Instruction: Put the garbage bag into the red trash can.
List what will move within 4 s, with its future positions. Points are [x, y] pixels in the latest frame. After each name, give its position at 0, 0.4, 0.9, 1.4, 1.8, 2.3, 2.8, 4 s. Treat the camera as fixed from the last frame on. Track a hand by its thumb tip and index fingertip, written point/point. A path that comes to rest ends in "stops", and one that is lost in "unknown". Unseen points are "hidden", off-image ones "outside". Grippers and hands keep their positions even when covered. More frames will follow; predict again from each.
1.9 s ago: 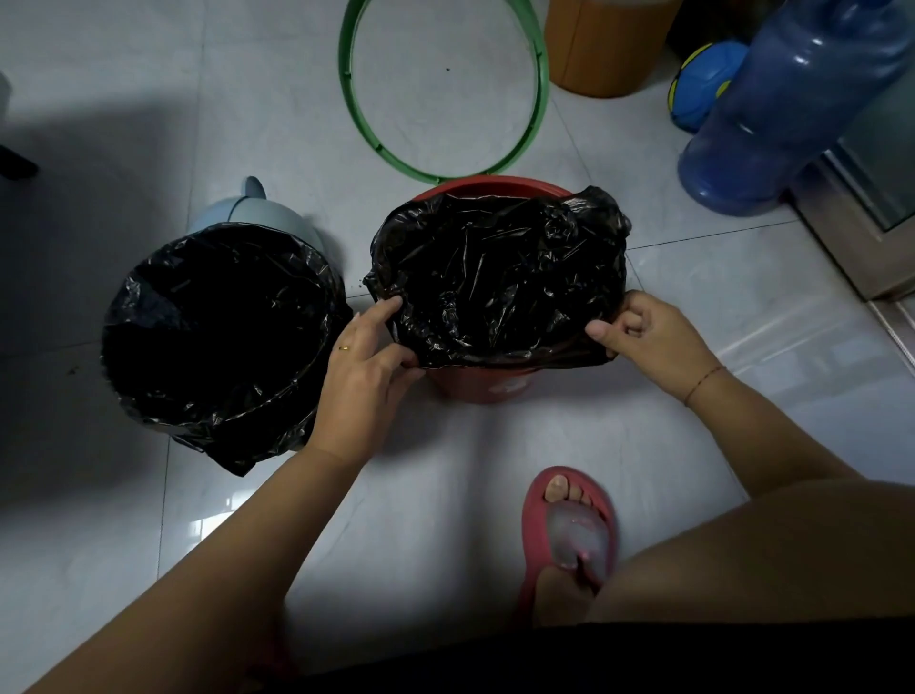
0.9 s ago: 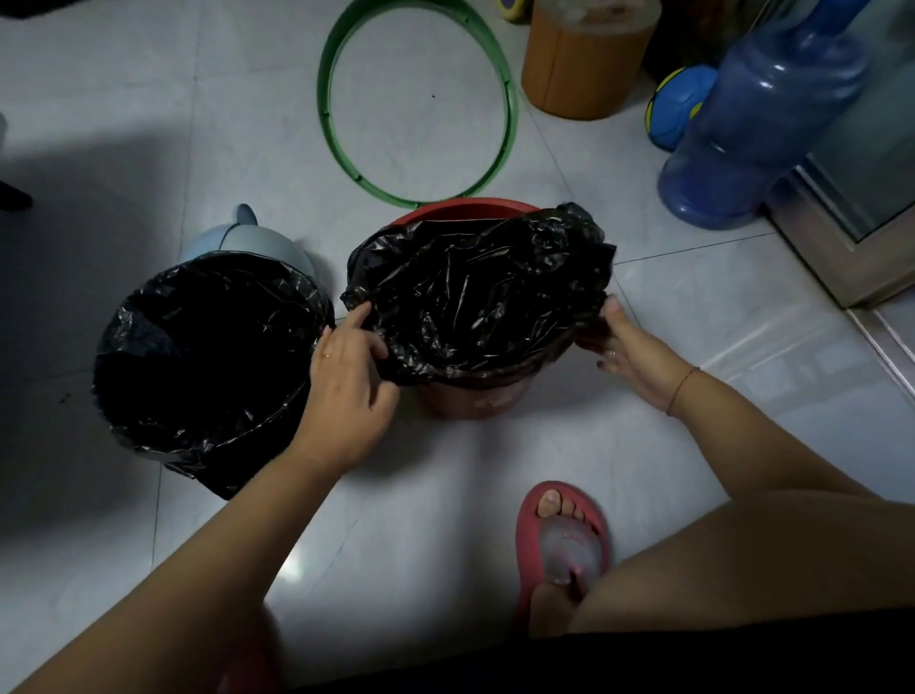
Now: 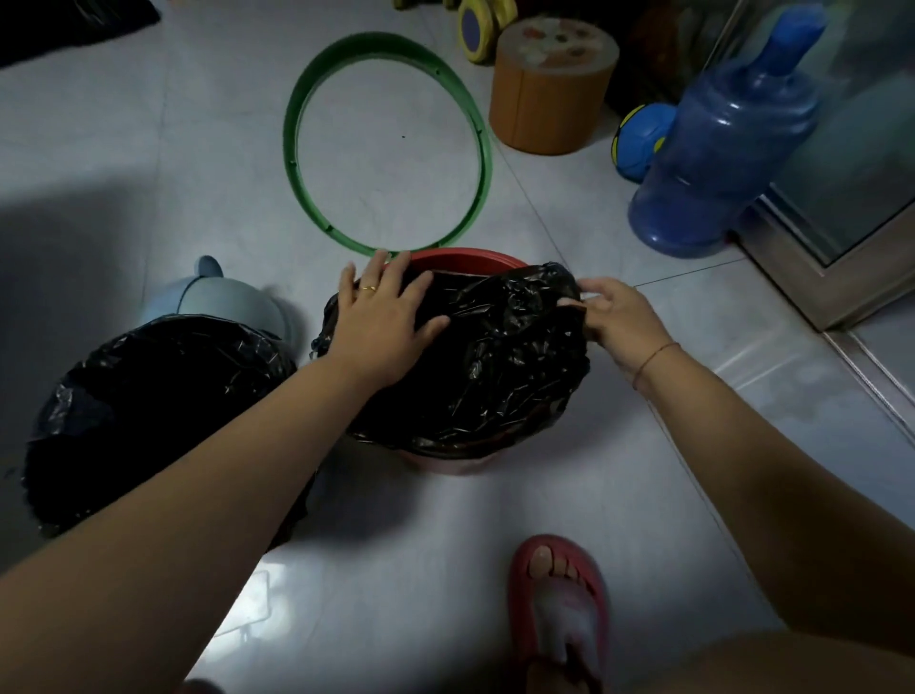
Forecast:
black garbage bag: [460, 358] [470, 357] [466, 359] [469, 361] [476, 370] [478, 373] [476, 348] [465, 356]
left hand: [443, 312]/[426, 263] [412, 286]/[402, 274] [378, 261]/[379, 257] [392, 250]/[394, 272] [375, 248]/[368, 287] [364, 243]/[356, 273] [393, 289]/[390, 266] [368, 288]/[399, 290]
right hand: [556, 304]/[567, 288] [552, 250]/[556, 267] [521, 249]/[520, 273] [508, 240]/[500, 265] [495, 233]/[515, 253] [527, 279]/[537, 304] [461, 354]/[463, 321] [404, 382]/[403, 383]

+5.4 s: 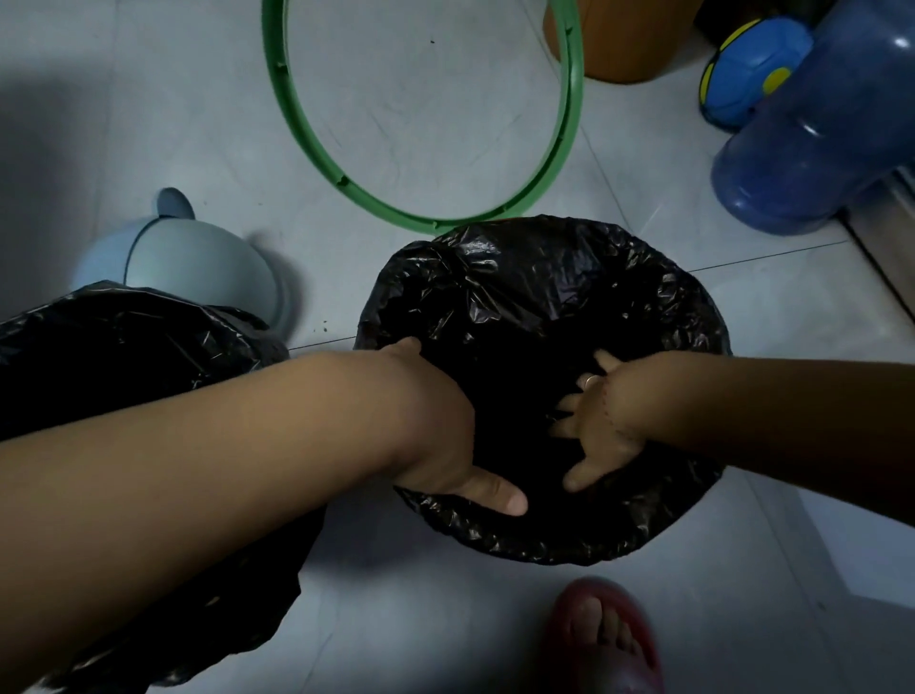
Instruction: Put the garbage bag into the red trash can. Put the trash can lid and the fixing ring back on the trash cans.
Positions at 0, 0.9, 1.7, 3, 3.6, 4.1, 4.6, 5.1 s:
black garbage bag: [536, 389] [534, 391] [539, 418] [525, 370] stops
green fixing ring: [423, 69] [423, 69] [423, 69] [484, 84] [524, 51] [530, 313] [517, 362] [542, 359]
left hand: [514, 500]/[435, 439] [436, 415]/[474, 348] [511, 521]/[474, 488] [327, 15]/[320, 63] outside/[298, 42] [370, 277]/[341, 247] [423, 399]/[333, 318] [193, 203]/[163, 144]
right hand: [565, 480]/[552, 425] [584, 368]/[562, 326] [574, 492]/[575, 440] [623, 1]/[655, 36] outside [716, 295]/[725, 246] [659, 380]/[712, 301] [480, 209]/[528, 109]

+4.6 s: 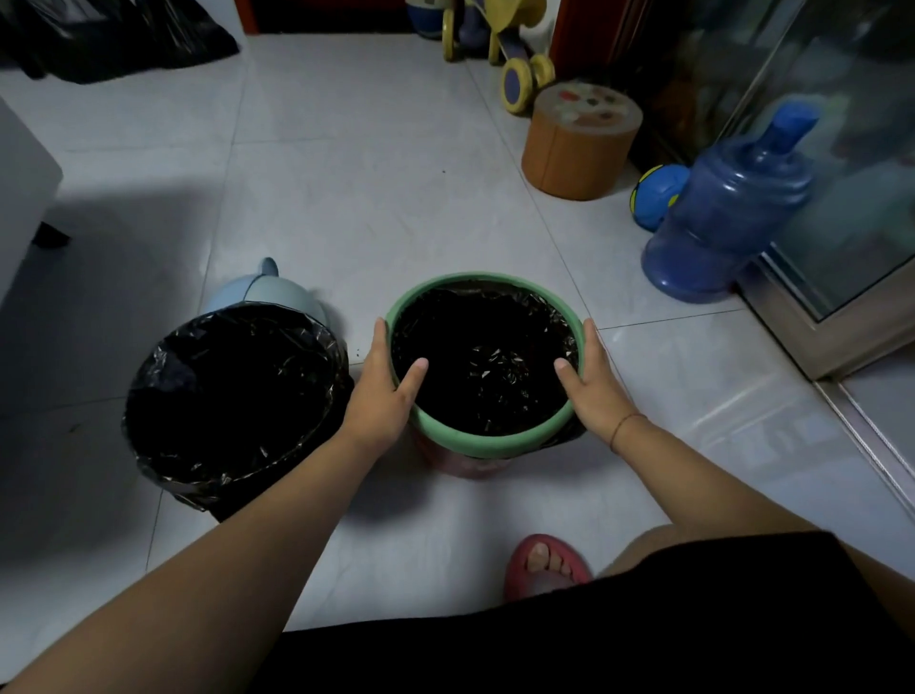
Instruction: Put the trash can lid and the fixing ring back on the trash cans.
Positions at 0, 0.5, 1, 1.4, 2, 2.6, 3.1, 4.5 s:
green fixing ring: [486, 365] [506, 364] stops
light blue domed trash can lid: [266, 296] [266, 296] [254, 311] [255, 319] [313, 294] [288, 307] [262, 235] [259, 372]
left hand: [423, 359]/[377, 317] [334, 251]/[314, 229] [158, 271]/[166, 282] [194, 278]/[207, 294] [213, 253]/[230, 276] [222, 257]/[222, 268] [148, 176]/[138, 163] [108, 352]/[65, 324]
right hand: [557, 358]/[588, 317] [453, 259]/[479, 219] [238, 291]/[279, 278] [223, 303]/[248, 287] [297, 287]/[335, 268] [322, 292]/[327, 282] [292, 192]/[301, 183] [293, 322]/[299, 309]

